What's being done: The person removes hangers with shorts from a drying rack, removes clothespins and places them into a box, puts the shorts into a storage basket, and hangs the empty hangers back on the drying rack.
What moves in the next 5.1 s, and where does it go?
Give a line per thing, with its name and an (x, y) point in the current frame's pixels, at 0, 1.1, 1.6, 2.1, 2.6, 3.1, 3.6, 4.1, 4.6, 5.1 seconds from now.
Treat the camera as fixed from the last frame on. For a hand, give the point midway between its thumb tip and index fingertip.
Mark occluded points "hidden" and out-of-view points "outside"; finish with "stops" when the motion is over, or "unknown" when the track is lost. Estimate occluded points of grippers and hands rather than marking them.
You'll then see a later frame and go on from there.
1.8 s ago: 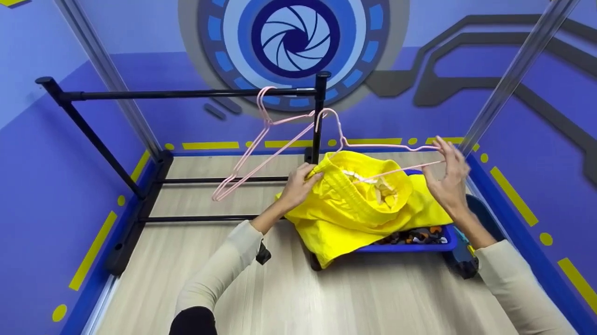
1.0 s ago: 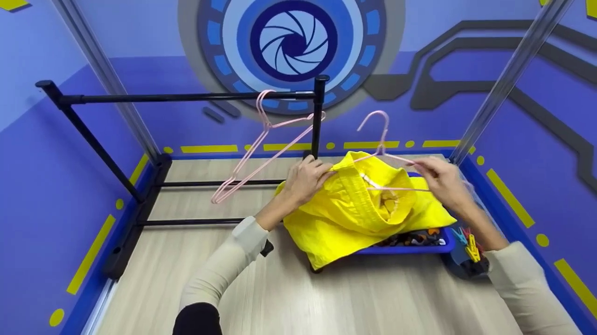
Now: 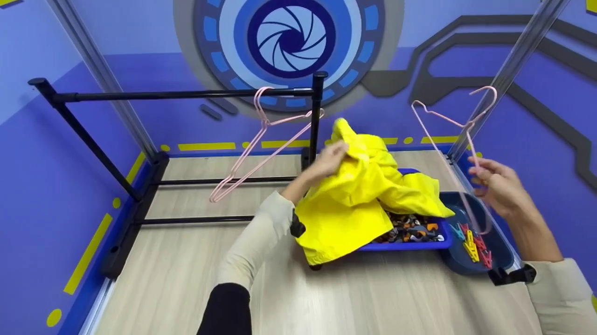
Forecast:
yellow shorts: (362, 191) (356, 205) stops
pink wire hanger: (459, 154) (416, 177) (382, 186) (349, 184) (347, 190) (317, 165) (296, 153) (290, 163) (293, 149) (274, 153)
left hand: (354, 156) (302, 166) (210, 94) (205, 97) stops
right hand: (472, 167) (426, 193) (400, 199) (360, 191) (359, 194) (321, 172) (295, 167) (287, 176) (290, 158) (274, 163)

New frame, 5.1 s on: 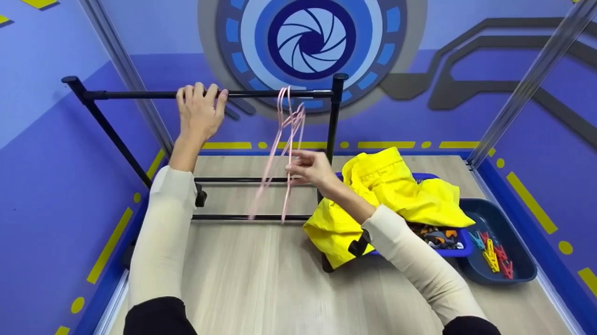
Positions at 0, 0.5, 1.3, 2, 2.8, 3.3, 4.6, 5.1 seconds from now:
yellow shorts: (382, 195) (382, 195) (382, 195) (387, 198) (392, 203) (406, 183) (421, 163) (422, 167)
left hand: (226, 98) (225, 98) (264, 107) (354, 212) (353, 192) (349, 144) (374, 112) (371, 150)
right hand: (291, 163) (281, 172) (388, 211) (400, 164) (405, 174) (440, 140) unknown

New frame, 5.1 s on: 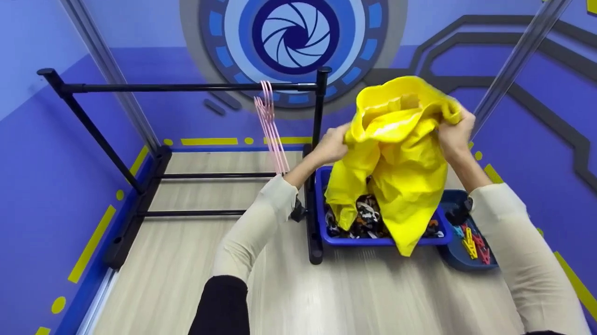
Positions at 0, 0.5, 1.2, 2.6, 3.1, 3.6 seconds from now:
yellow shorts: (396, 154) (374, 191) (375, 196) (367, 215) (368, 213) (371, 210)
left hand: (354, 142) (336, 204) (356, 170) (365, 205) (358, 210) unknown
right hand: (433, 118) (400, 216) unknown

